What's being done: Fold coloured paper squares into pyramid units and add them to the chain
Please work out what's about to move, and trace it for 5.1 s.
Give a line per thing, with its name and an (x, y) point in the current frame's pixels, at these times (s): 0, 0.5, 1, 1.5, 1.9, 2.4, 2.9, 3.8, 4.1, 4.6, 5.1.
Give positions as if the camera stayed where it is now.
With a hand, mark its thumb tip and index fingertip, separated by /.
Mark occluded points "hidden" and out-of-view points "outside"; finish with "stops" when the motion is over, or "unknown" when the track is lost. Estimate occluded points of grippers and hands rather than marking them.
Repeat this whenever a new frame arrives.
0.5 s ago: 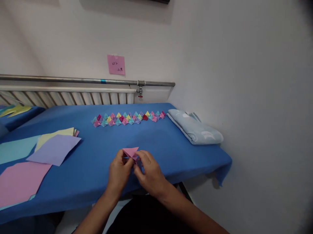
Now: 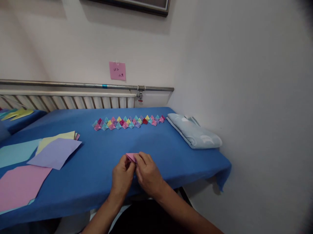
folded pink origami paper: (132, 157) (129, 154) (132, 154) (134, 153) (136, 155) (138, 155) (144, 157) (145, 157) (142, 158) (136, 159) (135, 162)
left hand: (135, 160)/(135, 158) (132, 155)/(132, 157) (131, 154)/(131, 155) (132, 156)/(133, 155) (133, 157)/(135, 157) (134, 159)/(137, 157) (133, 156)/(136, 154) (129, 163)/(130, 163) (140, 166)/(140, 163) (132, 161)/(134, 156) (133, 161)/(133, 159)
right hand: (137, 164)/(132, 156) (135, 158)/(132, 159) (137, 156)/(134, 156) (137, 155)/(134, 156) (139, 159)/(133, 153) (139, 155)/(136, 157) (143, 152)/(140, 153) (144, 153)/(142, 155) (140, 156)/(139, 157) (138, 159)/(133, 155) (138, 161)/(133, 158)

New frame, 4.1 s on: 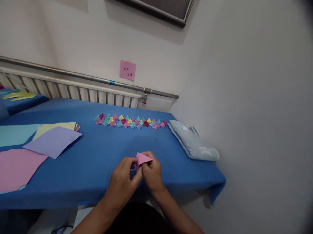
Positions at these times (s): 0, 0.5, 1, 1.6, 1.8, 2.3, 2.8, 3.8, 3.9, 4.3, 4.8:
folded pink origami paper: (143, 159) (136, 159) (135, 162) (133, 165) (132, 165) (132, 161) (131, 164) (128, 164) (127, 165) (125, 167) (121, 176)
left hand: (140, 167)/(140, 164) (132, 161)/(134, 156) (133, 161)/(133, 159) (128, 163)/(133, 156) (127, 163)/(133, 155) (128, 162)/(132, 157) (127, 163)/(131, 156) (128, 164)/(127, 161) (127, 164)/(125, 158) (127, 171)/(124, 160) (125, 179)/(124, 178)
right hand: (140, 157)/(139, 158) (138, 160)/(134, 155) (138, 162)/(133, 158) (138, 166)/(132, 160) (138, 165)/(132, 158) (138, 164)/(137, 153) (137, 165)/(130, 160) (135, 166)/(129, 164) (134, 168)/(128, 165) (131, 167)/(130, 168) (128, 178)/(124, 179)

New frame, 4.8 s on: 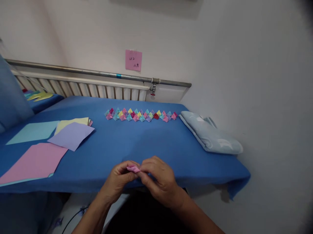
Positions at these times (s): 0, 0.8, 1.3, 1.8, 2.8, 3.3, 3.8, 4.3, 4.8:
folded pink origami paper: (134, 169) (135, 184) (135, 191) (131, 198) (133, 183) (136, 183) (135, 172) (137, 171) (140, 171)
left hand: (138, 172)/(137, 171) (136, 188)/(138, 188) (135, 196)/(138, 197) (128, 204)/(129, 206) (136, 187)/(136, 190) (138, 188)/(136, 190) (139, 179)/(140, 173) (141, 178)/(143, 175) (141, 176)/(140, 182)
right hand: (141, 172)/(137, 173) (141, 175)/(137, 177) (141, 179)/(140, 185) (145, 179)/(142, 183) (138, 182)/(140, 186) (143, 177)/(143, 185) (140, 172)/(140, 176) (138, 169)/(136, 171) (141, 163)/(142, 169)

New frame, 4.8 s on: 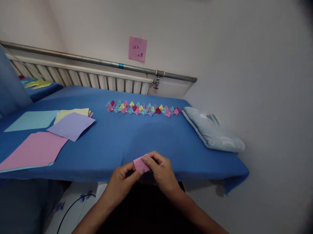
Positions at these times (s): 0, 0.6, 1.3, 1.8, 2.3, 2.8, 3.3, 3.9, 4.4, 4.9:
folded pink origami paper: (142, 164) (142, 171) (141, 163) (142, 159) stops
left hand: (143, 170)/(142, 175) (138, 164)/(135, 175) (138, 161)/(136, 171) (140, 159)/(136, 166) (139, 158)/(139, 159) (140, 167)/(142, 163) (139, 163)/(141, 161) (138, 162)/(141, 161) (138, 162)/(141, 162) (137, 162)/(143, 163)
right hand: (144, 157)/(144, 163) (142, 158)/(143, 167) (142, 165)/(140, 162) (144, 157)/(141, 156) (146, 160)/(141, 159) (147, 166)/(143, 161) stops

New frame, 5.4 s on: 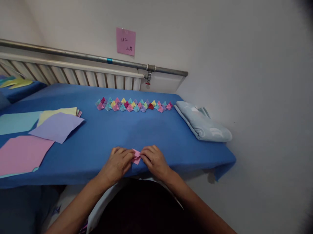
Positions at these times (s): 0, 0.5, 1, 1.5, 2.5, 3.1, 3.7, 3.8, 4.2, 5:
folded pink origami paper: (136, 157) (136, 157) (135, 156) (135, 156) (135, 156) (134, 147) (135, 148) (136, 151) (136, 158) (136, 158)
left hand: (130, 159)/(136, 158) (131, 156)/(133, 151) (131, 152)/(130, 156) (130, 153)/(127, 155) (133, 154)/(137, 149) (134, 145)/(128, 144) (129, 147)/(131, 150) (130, 153)/(133, 155) (130, 161)/(134, 159) (130, 161)/(135, 161)
right hand: (141, 154)/(139, 155) (141, 151)/(140, 155) (140, 151)/(141, 154) (140, 151)/(141, 154) (147, 150)/(148, 147) (139, 149)/(139, 145) (140, 149)/(136, 149) (140, 151)/(136, 152) (141, 161)/(137, 158) (142, 163)/(136, 160)

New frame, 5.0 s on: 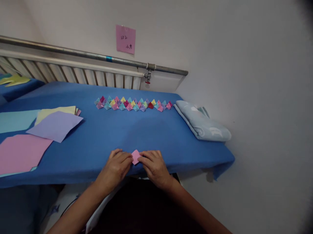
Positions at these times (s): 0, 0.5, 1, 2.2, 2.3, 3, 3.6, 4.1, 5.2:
left hand: (130, 161)/(135, 161) (131, 160)/(137, 161) (131, 161)/(136, 160) (132, 153)/(132, 156) (132, 153)/(130, 156) (133, 152)/(129, 156) (132, 153)/(128, 156) (126, 159)/(137, 157) (120, 159)/(128, 154)
right hand: (142, 162)/(135, 159) (141, 163)/(134, 161) (143, 161)/(139, 159) (143, 154)/(141, 158) (143, 154)/(141, 158) (144, 155)/(143, 158) (144, 155)/(142, 158) (144, 155)/(143, 157) (136, 157)/(139, 157)

